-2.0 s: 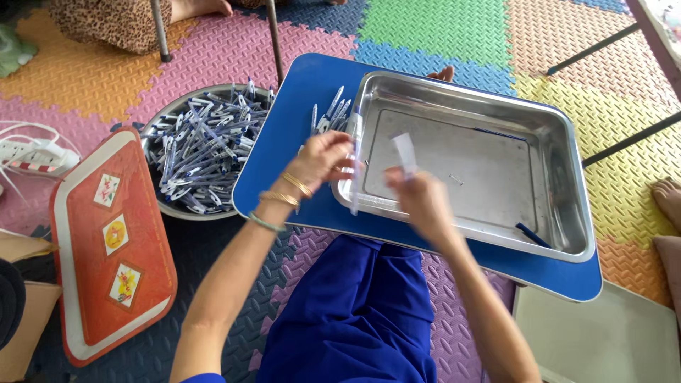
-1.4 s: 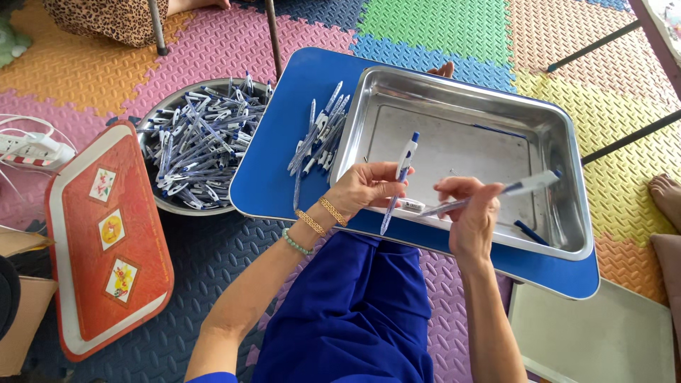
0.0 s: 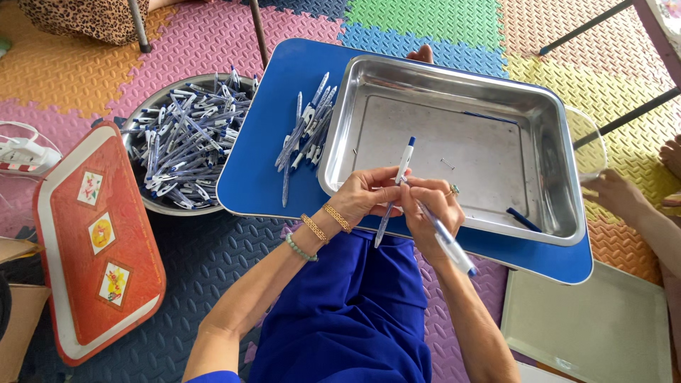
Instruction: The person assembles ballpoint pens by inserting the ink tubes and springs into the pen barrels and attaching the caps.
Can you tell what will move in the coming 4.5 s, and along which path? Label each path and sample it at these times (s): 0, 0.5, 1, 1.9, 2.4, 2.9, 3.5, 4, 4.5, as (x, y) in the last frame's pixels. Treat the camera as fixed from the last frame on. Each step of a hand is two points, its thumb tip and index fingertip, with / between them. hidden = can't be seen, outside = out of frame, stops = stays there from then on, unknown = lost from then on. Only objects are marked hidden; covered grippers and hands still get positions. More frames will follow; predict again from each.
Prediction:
blue and white ballpoint pen: (438, 228) (475, 145) (495, 144) (569, 155) (524, 172) (547, 150) (514, 148) (545, 141) (526, 148)
clear pen with white clip: (395, 191) (389, 205) (388, 222) (413, 204) (411, 186) (415, 164) (431, 143) (359, 156) (353, 151)
thin blue ink tube: hidden hidden hidden (470, 192) (461, 180) (484, 158) (479, 162) (495, 137) (479, 125)
dark blue pen plunger: hidden hidden (449, 169) (519, 176) (515, 222) stops
left hand: (405, 190)/(409, 168) (397, 206)/(409, 176) (400, 221)/(418, 188) (440, 200)/(461, 187) (434, 189)/(452, 178) (427, 172)/(446, 157) (434, 155)/(433, 154) (374, 146)/(370, 130) (313, 128)/(310, 119)
right hand: (400, 184)/(410, 195) (429, 162)/(421, 164) (482, 136)/(474, 145) (547, 156)/(540, 161) (509, 183)/(509, 180) (524, 153)/(518, 156) (501, 151)/(499, 161) (526, 138)/(520, 144) (507, 154)/(498, 155)

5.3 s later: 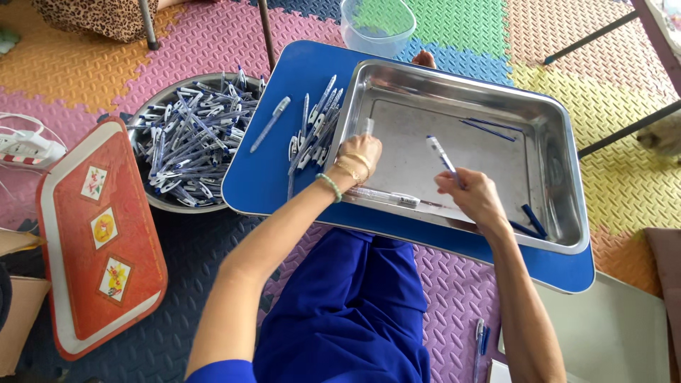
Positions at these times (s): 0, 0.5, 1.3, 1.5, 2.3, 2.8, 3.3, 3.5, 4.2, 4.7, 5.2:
blue and white ballpoint pen: (445, 160) (415, 167) (496, 177) (478, 186) (479, 194) (443, 232) (496, 151) (494, 140) (534, 151) (516, 191) (523, 160)
clear pen with white clip: (365, 144) (359, 177) stops
clear pen with white clip: (270, 124) (270, 124) (300, 124) (356, 150) (396, 187) (399, 190) (401, 191) (410, 188) (406, 210) (415, 197) (416, 185)
dark blue pen plunger: hidden hidden hidden hidden hidden hidden hidden (455, 160) (478, 171) (521, 219) (523, 218)
left hand: (368, 158)/(367, 159) (364, 167)/(376, 167) (307, 134)/(315, 120) (354, 156)/(367, 143) (400, 192)/(411, 167) (405, 194)/(410, 168) (413, 190)/(426, 163) (420, 189)/(436, 162) (437, 189)/(449, 179) (436, 194)/(450, 191) (433, 193)/(451, 183)
right hand: (436, 182)/(438, 179) (413, 185)/(413, 180) (488, 166)/(459, 171) (423, 181)/(436, 173) (418, 176)/(429, 176) (407, 182)/(413, 193) (448, 151)/(433, 150) (470, 140)/(457, 154) (510, 146)/(501, 155) (522, 204)/(528, 217) (496, 174)/(490, 182)

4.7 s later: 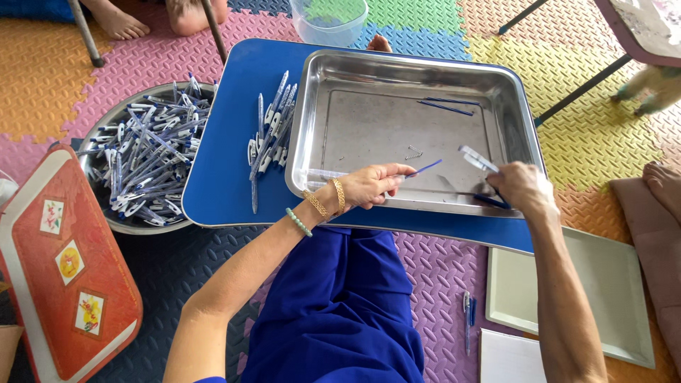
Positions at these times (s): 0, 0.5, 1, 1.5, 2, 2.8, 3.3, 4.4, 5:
blue and white ballpoint pen: (484, 165) (483, 134) (516, 122) (503, 109) (507, 115) (514, 153) (409, 167) (453, 231) (435, 257)
clear pen with white clip: (378, 186) (388, 173) (408, 121) (368, 156) (343, 168) stops
clear pen with white clip: hidden hidden hidden hidden hidden (249, 81) (363, 199) (375, 223) (375, 226)
thin blue ink tube: (427, 167) (434, 163) (460, 130) (450, 123) (444, 119) stops
left hand: (404, 179)/(418, 174) (402, 178)/(419, 165) (403, 138)/(398, 140) (362, 163)/(369, 164) (302, 113)/(319, 104) (265, 96)/(265, 92) (368, 197)/(378, 189) (382, 225)/(391, 200) (381, 225)/(387, 203)
right hand: (491, 176)/(498, 188) (460, 151)/(455, 160) (495, 123)/(488, 131) (485, 113)/(479, 119) (484, 115)/(476, 116) (510, 142)/(469, 153) (397, 164)/(373, 168) (392, 216)/(404, 216) (383, 218)/(394, 226)

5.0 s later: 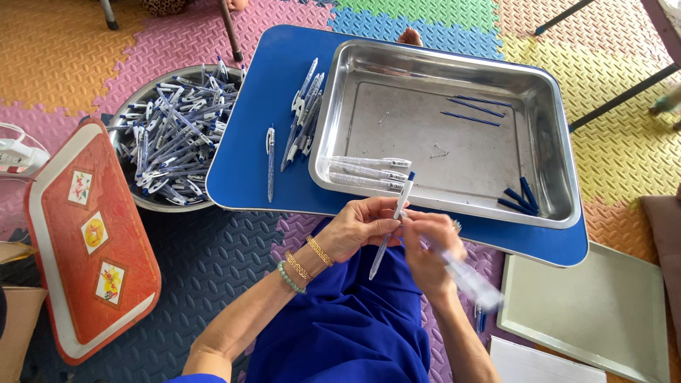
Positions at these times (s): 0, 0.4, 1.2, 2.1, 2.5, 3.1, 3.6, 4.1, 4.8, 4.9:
blue and white ballpoint pen: (452, 263) (504, 230) (506, 165) (477, 172) (487, 155) (531, 138) (525, 113) (439, 141) (471, 148) (492, 173)
clear pen with white clip: (392, 226) (387, 227) (386, 259) (407, 181) (412, 121) (398, 115) (372, 163) stops
thin blue ink tube: hidden hidden hidden hidden (448, 161) (470, 152) (459, 105) stops
dark blue pen plunger: hidden hidden (456, 190) (519, 207) (519, 207) (519, 207) (519, 207) hidden hidden hidden
left hand: (399, 225)/(406, 203) (394, 226)/(405, 204) (394, 256)/(417, 224) (412, 176)/(424, 177) (423, 129)/(422, 136) (405, 128)/(405, 134) (378, 167)/(384, 168) (358, 170)/(373, 163) (270, 166)/(266, 154) (268, 164)/(265, 150)
right hand: (401, 218)/(412, 227) (455, 203)/(430, 217) (486, 165)/(475, 174) (453, 169)/(429, 179) (456, 162)/(448, 156) (504, 158)/(504, 158) (510, 126)/(518, 116) (437, 160)/(433, 155) (446, 148)/(431, 160) (478, 160)/(450, 179)

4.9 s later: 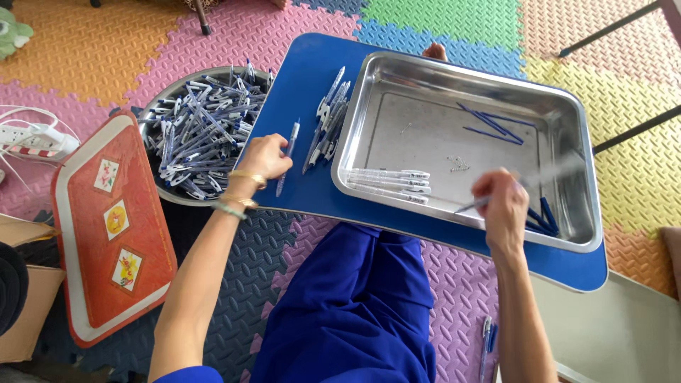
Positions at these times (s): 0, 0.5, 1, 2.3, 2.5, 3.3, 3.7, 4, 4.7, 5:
blue and white ballpoint pen: (516, 186) (470, 220) (472, 228) (495, 204) (475, 186) (559, 159) (565, 178) (487, 169) (525, 140) (510, 135)
clear pen with white clip: (287, 159) (376, 213) (393, 223) (398, 239) (401, 254) (401, 271) (416, 241) (428, 156) (409, 105) (414, 99)
dark blue pen plunger: hidden hidden hidden hidden hidden (501, 192) (535, 220) (535, 220) hidden hidden
left hand: (290, 162)/(287, 148) (375, 216)/(384, 195) (392, 225)/(406, 203) (399, 241)/(416, 208) (403, 254)/(426, 213) (400, 272)/(431, 224) (412, 243)/(447, 204) (425, 158)/(434, 163) (406, 121)/(406, 124) (416, 120)/(412, 113)
right hand: (503, 172)/(473, 189) (416, 214)/(423, 208) (411, 211)/(418, 212) (458, 191)/(438, 201) (434, 198)/(424, 204) (522, 173)/(525, 180) (548, 194)/(543, 189) (477, 170)/(451, 170) (506, 159)/(505, 157) (502, 154)/(499, 155)

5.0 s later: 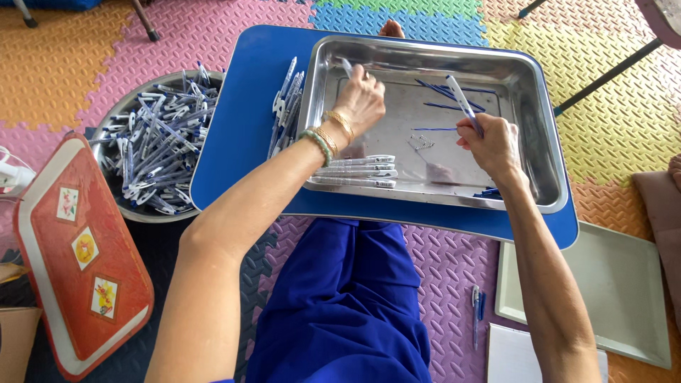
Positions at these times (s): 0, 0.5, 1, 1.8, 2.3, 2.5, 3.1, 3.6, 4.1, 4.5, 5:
blue and white ballpoint pen: (465, 106) (479, 94) (508, 121) (456, 192) (444, 202) (446, 201) (472, 210) (451, 147) (517, 142) (479, 140) (478, 117)
clear pen with white clip: (356, 83) (359, 161) (354, 161) stops
clear pen with white clip: hidden hidden (274, 140) (334, 192) (362, 211) (363, 214) (363, 227) (369, 258) (366, 252) (389, 173) (388, 93)
dark blue pen plunger: hidden hidden hidden hidden hidden hidden hidden (411, 196) (500, 186) hidden hidden
left hand: (373, 104)/(368, 97) (360, 182)/(367, 175) (282, 128)/(276, 120) (338, 190)/(344, 165) (368, 215)/(377, 183) (369, 218)/(377, 186) (372, 225)/(384, 195) (376, 258)/(400, 211) (378, 250)/(407, 206) (388, 181)/(415, 166) (404, 114)/(403, 105)
right hand: (460, 127)/(457, 128) (467, 110)/(468, 99) (498, 114)/(467, 133) (393, 197)/(401, 187) (379, 196)/(389, 194) (378, 197)/(387, 195) (428, 184)/(407, 202) (427, 163)/(416, 188) (510, 165)/(509, 173) (452, 157)/(433, 161) (448, 139)/(441, 133)

